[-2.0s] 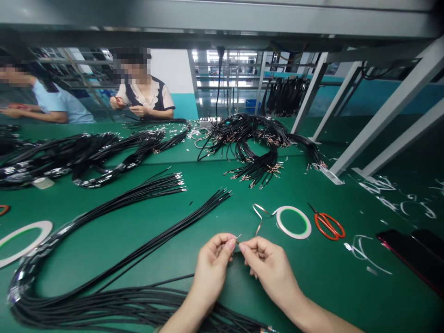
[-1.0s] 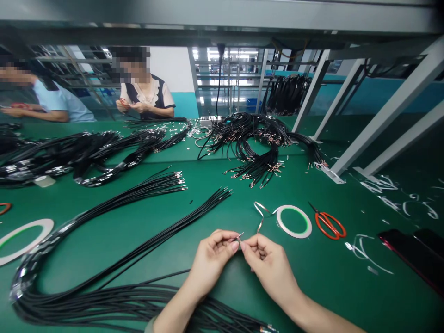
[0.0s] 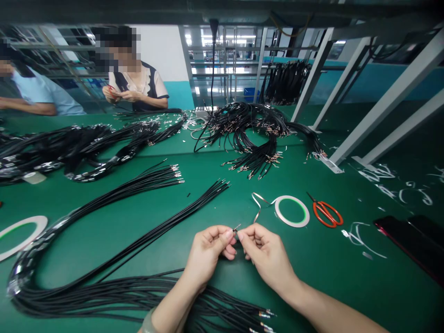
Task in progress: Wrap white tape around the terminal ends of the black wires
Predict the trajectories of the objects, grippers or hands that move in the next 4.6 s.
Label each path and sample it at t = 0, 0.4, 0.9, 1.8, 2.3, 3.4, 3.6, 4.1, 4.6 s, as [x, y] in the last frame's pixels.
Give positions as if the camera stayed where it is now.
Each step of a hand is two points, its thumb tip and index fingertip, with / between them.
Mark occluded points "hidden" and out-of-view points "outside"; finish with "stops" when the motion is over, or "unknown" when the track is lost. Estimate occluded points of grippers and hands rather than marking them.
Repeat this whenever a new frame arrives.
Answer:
black wire with metal terminal: [234, 231] [233, 231] [233, 232] [241, 235] [242, 235] [239, 233] [239, 233] [198, 289] hidden
white tape strip from a roll: [259, 211] [258, 211] [256, 211] [255, 209] [254, 210] [251, 212] [253, 213] [255, 211] [250, 215]
left hand: [236, 232]/[236, 238] [236, 231]/[236, 242] [235, 230]/[237, 244] [241, 237]/[244, 245] [238, 241]/[244, 238] [240, 235]/[238, 236] [241, 236]/[238, 237] [275, 328]/[284, 323] [236, 235]/[239, 225]
right hand: [241, 234]/[239, 244] [241, 234]/[238, 243] [240, 232]/[237, 241] [246, 219]/[243, 224] [256, 214]/[252, 214] [241, 242]/[246, 211] [244, 236]/[248, 210] [256, 218]/[249, 212] [249, 227]/[240, 226]

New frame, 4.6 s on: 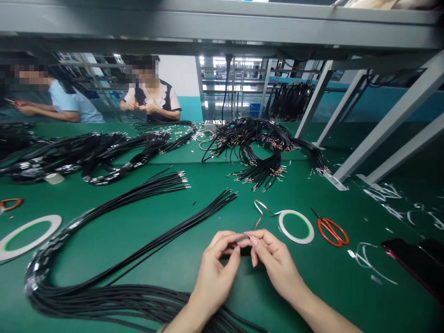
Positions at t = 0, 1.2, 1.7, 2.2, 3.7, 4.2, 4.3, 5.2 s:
white tape strip from a roll: [255, 227] [258, 228] [242, 237] [249, 233] [249, 239] [251, 230] [254, 229] [270, 214]
left hand: [241, 246]/[245, 236] [236, 245]/[239, 248] [242, 244]/[238, 237] [247, 248]/[242, 240] [237, 248]/[243, 252] [238, 248]/[244, 249] [236, 246]/[242, 246] [217, 214]/[220, 214]
right hand: [254, 239]/[246, 237] [247, 249]/[238, 247] [251, 245]/[240, 233] [258, 237]/[250, 228] [245, 246]/[243, 257] [244, 252]/[236, 238] [244, 250]/[235, 242] [270, 218]/[267, 215]

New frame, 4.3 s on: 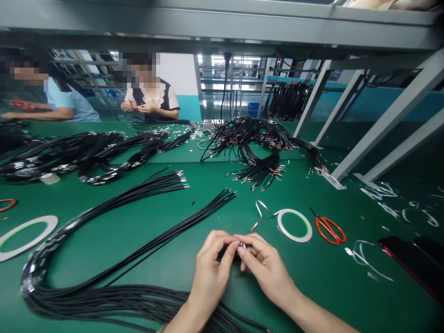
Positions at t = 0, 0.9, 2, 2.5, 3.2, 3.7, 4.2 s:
black wire with metal terminal: hidden [215, 208] [249, 241] [249, 239] [246, 234] [249, 235] [252, 240]
white tape strip from a roll: [253, 228] [269, 213] [268, 217] [265, 217] stops
left hand: [235, 245]/[241, 246] [216, 214]/[219, 214] [254, 245]/[252, 256] [251, 242]/[252, 253] [251, 240]/[250, 243] [247, 247]/[250, 233] [249, 251]/[255, 241]
right hand: [243, 249]/[234, 241] [269, 217]/[265, 215] [259, 229]/[264, 218] [257, 230]/[261, 219] [263, 228]/[259, 224] [260, 241]/[255, 244] [258, 241]/[258, 250]

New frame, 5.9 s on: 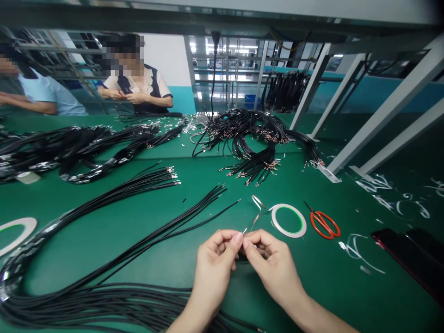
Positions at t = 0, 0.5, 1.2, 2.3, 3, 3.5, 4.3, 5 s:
left hand: [244, 235]/[244, 240] [242, 237]/[237, 231] [240, 237]/[238, 239] [237, 237]/[240, 255] [238, 236]/[238, 240] [239, 237]/[242, 234] [241, 240]/[238, 236] [241, 240]/[239, 243]
right hand: [244, 242]/[243, 250] [245, 237]/[239, 228] [242, 240]/[242, 245] stops

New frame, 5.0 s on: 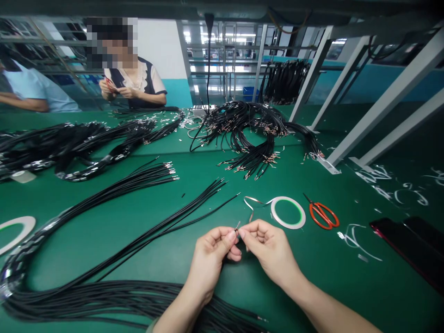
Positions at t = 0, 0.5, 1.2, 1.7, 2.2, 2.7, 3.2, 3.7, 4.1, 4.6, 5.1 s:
black wire with metal terminal: [236, 230] [236, 231] [235, 230] [234, 231] [235, 231] [239, 232] [239, 234] [266, 320] hidden hidden hidden
white tape strip from a roll: [251, 214] [250, 214] [250, 213] [249, 214] [247, 212] [250, 213] [251, 217] [256, 207] [243, 221] [239, 227] [241, 228]
left hand: [239, 233]/[238, 236] [238, 232]/[239, 243] [241, 235]/[236, 234] [238, 233]/[239, 237] [240, 234]/[241, 244] [240, 238]/[241, 239] [242, 237]/[243, 239] [272, 308]/[275, 293] [239, 223]/[232, 213] [235, 224]/[235, 226] [235, 227]/[240, 227]
right hand: [241, 231]/[241, 237] [240, 231]/[239, 237] [241, 229]/[240, 233] [239, 230]/[238, 234] [245, 220]/[244, 224] [253, 217]/[250, 211] [244, 225]/[248, 209] [260, 209]/[255, 204] [247, 226]/[240, 213] [242, 230]/[236, 217] [242, 232]/[237, 216]

